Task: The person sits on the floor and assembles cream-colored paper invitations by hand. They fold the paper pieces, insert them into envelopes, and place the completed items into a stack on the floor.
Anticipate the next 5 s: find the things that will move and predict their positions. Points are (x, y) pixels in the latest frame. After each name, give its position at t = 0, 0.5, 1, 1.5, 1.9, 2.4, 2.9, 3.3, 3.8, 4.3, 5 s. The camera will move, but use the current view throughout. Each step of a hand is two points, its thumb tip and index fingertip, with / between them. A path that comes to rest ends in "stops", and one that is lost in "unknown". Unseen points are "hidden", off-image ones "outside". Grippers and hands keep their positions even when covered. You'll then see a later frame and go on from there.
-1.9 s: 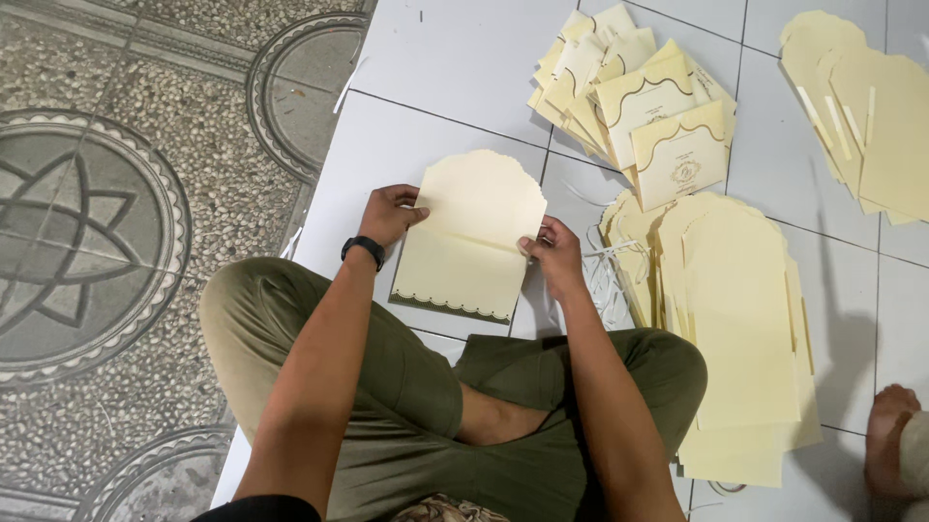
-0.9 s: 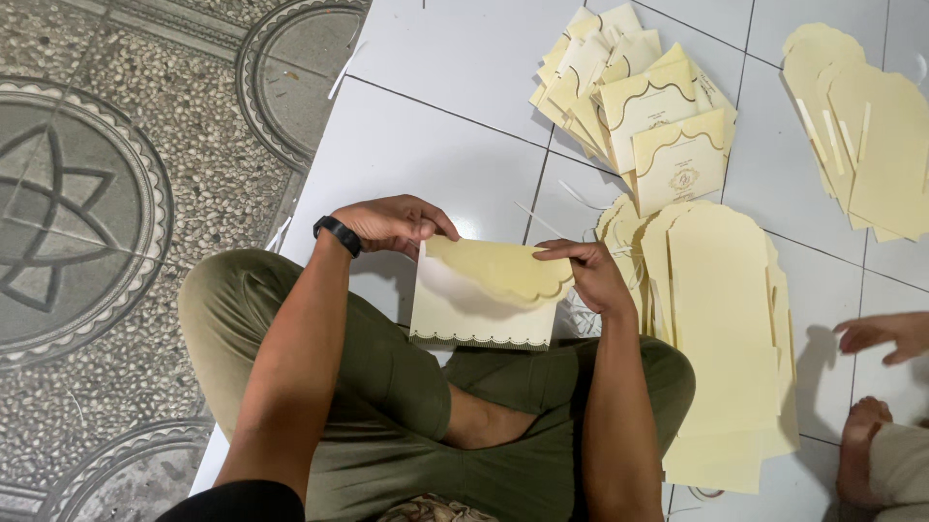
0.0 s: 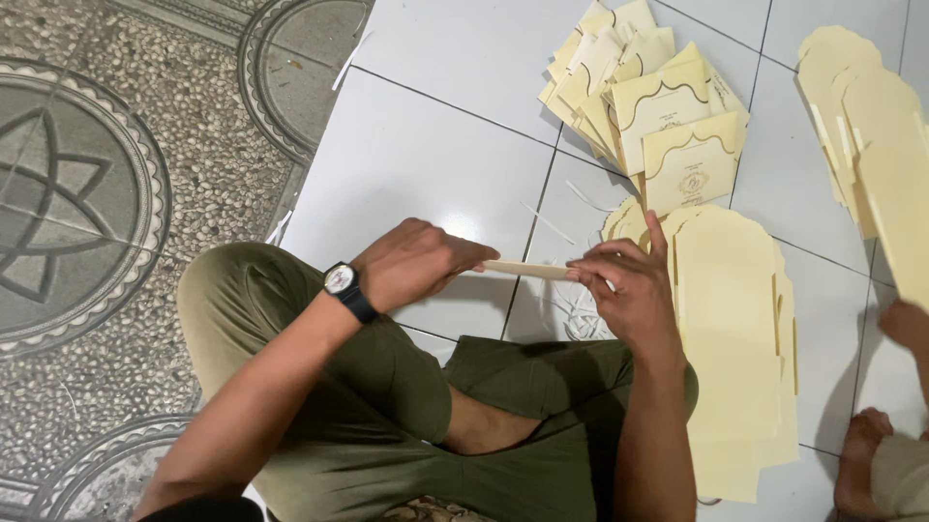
cream invitation envelope: (525, 270) (470, 235) (471, 234) (466, 246) (500, 224) (691, 113) stops
cream invitation envelope: (726, 328) (726, 328) (726, 328) (726, 328) (726, 328) (726, 328) (736, 325) (742, 356) (863, 208) (502, 191) (496, 185)
left hand: (477, 268)/(489, 255) (439, 263)/(471, 228) (441, 284)/(471, 234) (433, 252)/(429, 183) (468, 253)/(470, 225) (441, 278)/(451, 195) (439, 282)/(447, 200) (440, 281)/(447, 197) (461, 253)/(453, 189) (448, 202)/(449, 199) (476, 233)/(468, 239)
right hand: (571, 271)/(569, 266) (518, 275)/(502, 261) (487, 313)/(485, 271) (520, 285)/(522, 256) (522, 266)/(530, 247) (729, 147)/(741, 123) (726, 326)/(788, 299) (755, 357)/(794, 359) (874, 245)/(900, 256) (549, 241)/(590, 221) (474, 259)/(476, 258)

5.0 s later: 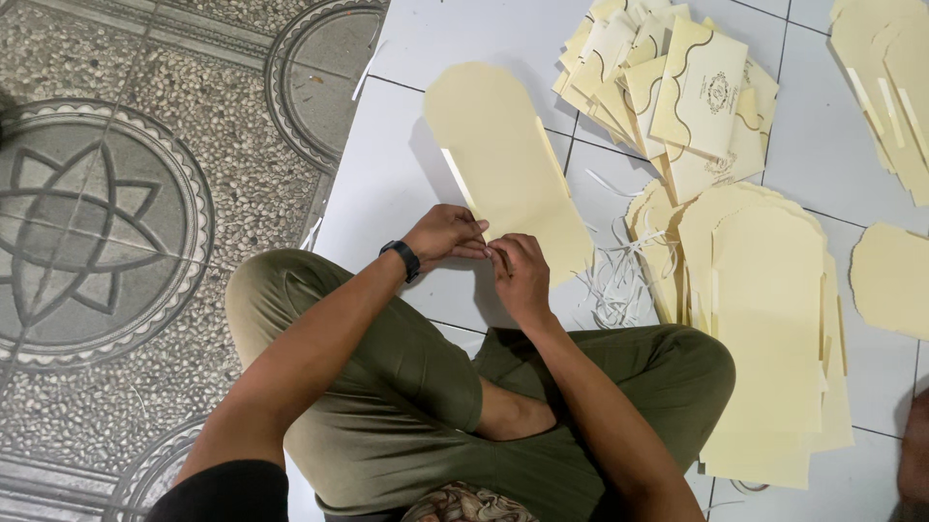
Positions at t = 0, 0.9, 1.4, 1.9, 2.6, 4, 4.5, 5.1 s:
cream invitation envelope: (505, 174) (499, 182) (498, 181) (479, 175) (467, 209) (405, 219) (407, 225) (436, 181)
white tape backing strip: hidden hidden hidden hidden hidden hidden (529, 229) (724, 231)
left hand: (491, 223)/(483, 230) (489, 230)/(486, 234) (486, 230)/(481, 229) (449, 213)/(445, 213) (508, 206)/(519, 183) (514, 216)/(520, 215) (518, 224)/(529, 224) (426, 131)/(429, 128)
right hand: (490, 249)/(492, 247) (493, 253)/(490, 250) (486, 251)/(485, 252) (656, 230)/(652, 218) (548, 227)/(540, 210) (530, 217)/(530, 214) (544, 222)/(538, 222) (729, 255)/(728, 270)

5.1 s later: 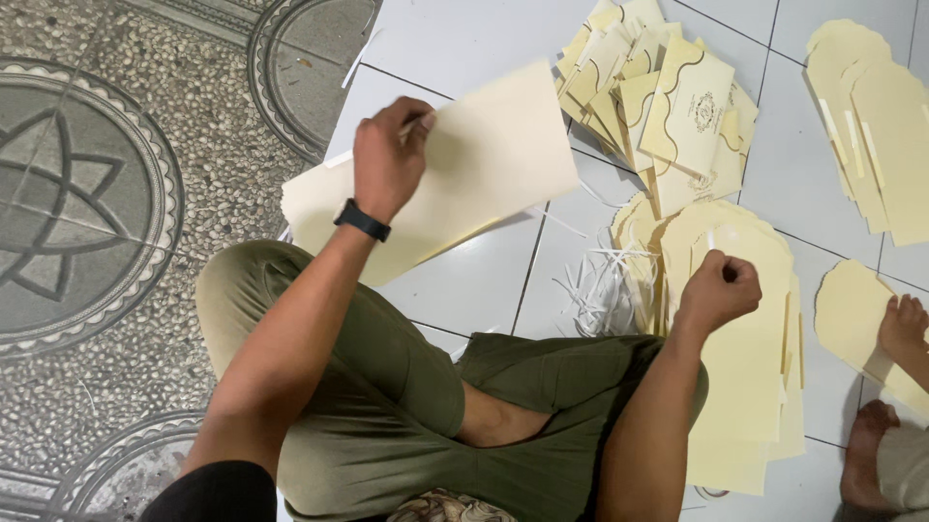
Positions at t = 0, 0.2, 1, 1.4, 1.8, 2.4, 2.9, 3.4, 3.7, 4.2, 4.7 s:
cream invitation envelope: (443, 174) (459, 176) (482, 237) (476, 247) (472, 265) (469, 268) stops
left hand: (430, 122)/(432, 119) (412, 116)/(417, 113) (434, 188)/(453, 162) (432, 182)/(450, 179) (437, 186)/(463, 189) (430, 201)/(458, 196) (424, 213)/(457, 203) (418, 222)/(456, 207) (420, 227)/(461, 217) (418, 235)/(456, 228) (415, 238)/(449, 237)
right hand: (713, 266)/(713, 281) (642, 258)/(676, 231) (537, 235)/(544, 219) (534, 231)/(542, 213) (530, 236)/(519, 218) (538, 241)/(516, 218) (540, 258)/(517, 232) (540, 267)/(510, 232) (540, 267)/(508, 233) (527, 281)/(505, 252) (520, 284)/(498, 262)

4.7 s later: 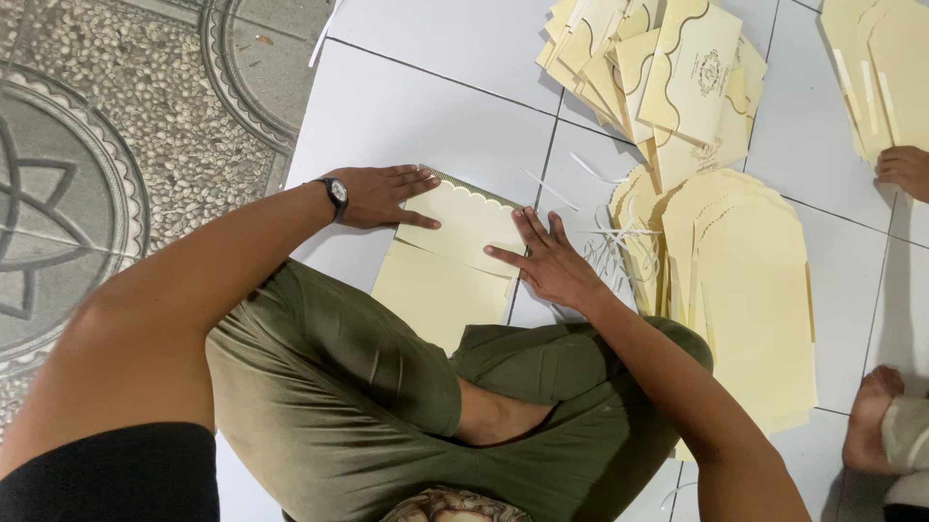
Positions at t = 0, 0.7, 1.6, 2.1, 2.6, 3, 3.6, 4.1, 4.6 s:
cream invitation envelope: (450, 258) (450, 256) (466, 211) (491, 160) (488, 222) (482, 223) (488, 262) (502, 263) (476, 252)
left hand: (396, 228)/(433, 224) (404, 231)/(439, 189) (419, 200)/(373, 160) (475, 216)/(449, 195) (407, 147)/(399, 159) (431, 199)/(427, 177) (430, 222)/(452, 208) (446, 207)/(456, 208) (473, 209)/(479, 190)
right hand: (511, 270)/(487, 248) (503, 271)/(506, 218) (530, 239)/(545, 211) (539, 230)/(550, 214) (544, 227)/(554, 207) (537, 226)/(544, 210) (544, 235)/(544, 222) (565, 230)/(551, 221) (513, 237)/(519, 203)

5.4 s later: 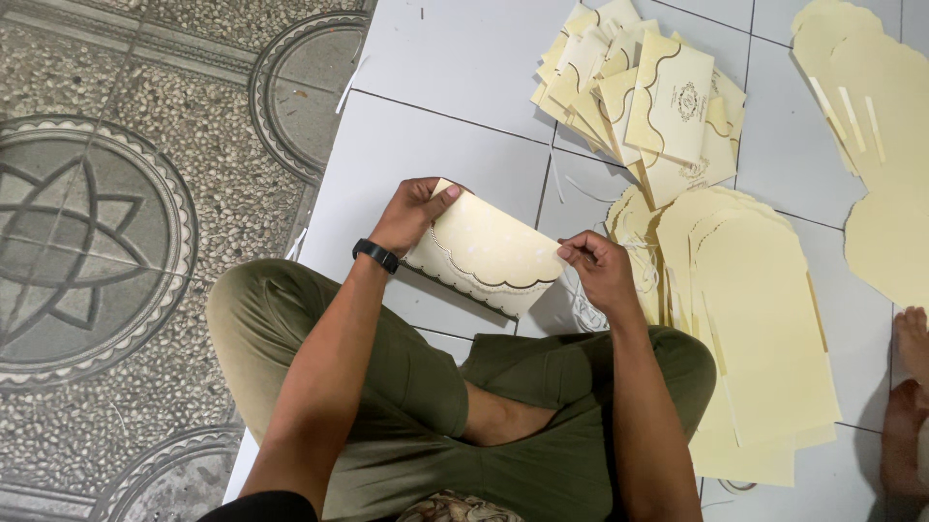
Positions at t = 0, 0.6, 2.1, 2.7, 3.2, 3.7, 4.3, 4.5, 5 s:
cream invitation envelope: (482, 252) (524, 244) (480, 241) (469, 239) (586, 173) (639, 122) stops
cream unfolded envelope sheet: (762, 326) (762, 326) (762, 326) (762, 326) (762, 326) (762, 326) (747, 354) (775, 346) (743, 157)
left hand: (459, 189)/(461, 203) (494, 232)/(502, 237) (469, 258)/(470, 202) (418, 229)/(449, 189) (461, 220)/(441, 171) (464, 231)/(445, 168) (467, 231)/(447, 166) (465, 232)/(445, 167) (497, 192)/(509, 175)
right hand: (558, 248)/(562, 256) (518, 249)/(523, 226) (485, 285)/(518, 226) (497, 297)/(528, 220) (638, 193)/(646, 181) (804, 283)/(826, 273) (795, 346)/(834, 359) (835, 345)/(848, 343) (815, 198)/(844, 204)

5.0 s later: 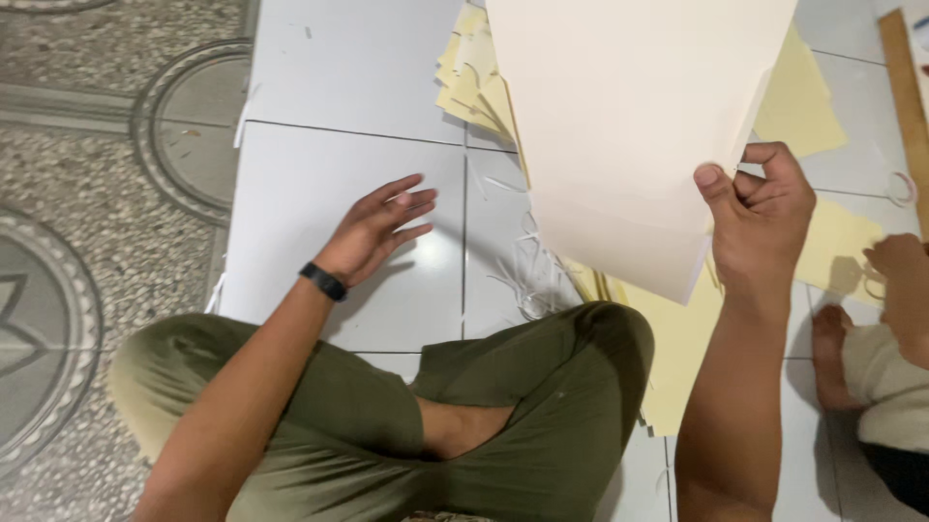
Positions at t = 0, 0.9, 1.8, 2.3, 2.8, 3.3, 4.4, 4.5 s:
cream unfolded envelope sheet: (639, 130) (389, 170) (363, 145) (356, 144) (362, 143) (358, 143) (335, 164) (345, 162)
left hand: (408, 201)/(423, 180) (391, 216)/(394, 218) (413, 234)/(412, 219) (413, 239)/(410, 225) (420, 238)/(419, 225) (420, 235)/(419, 224) (360, 202)/(354, 185) (365, 204)/(359, 184)
right hand: (705, 162)/(731, 164) (405, 254)/(406, 244) (429, 252)/(431, 248) (429, 252)/(431, 248) (433, 252)/(437, 250) (435, 250)/(440, 249) (613, 226)/(613, 221) (614, 231)/(625, 203)

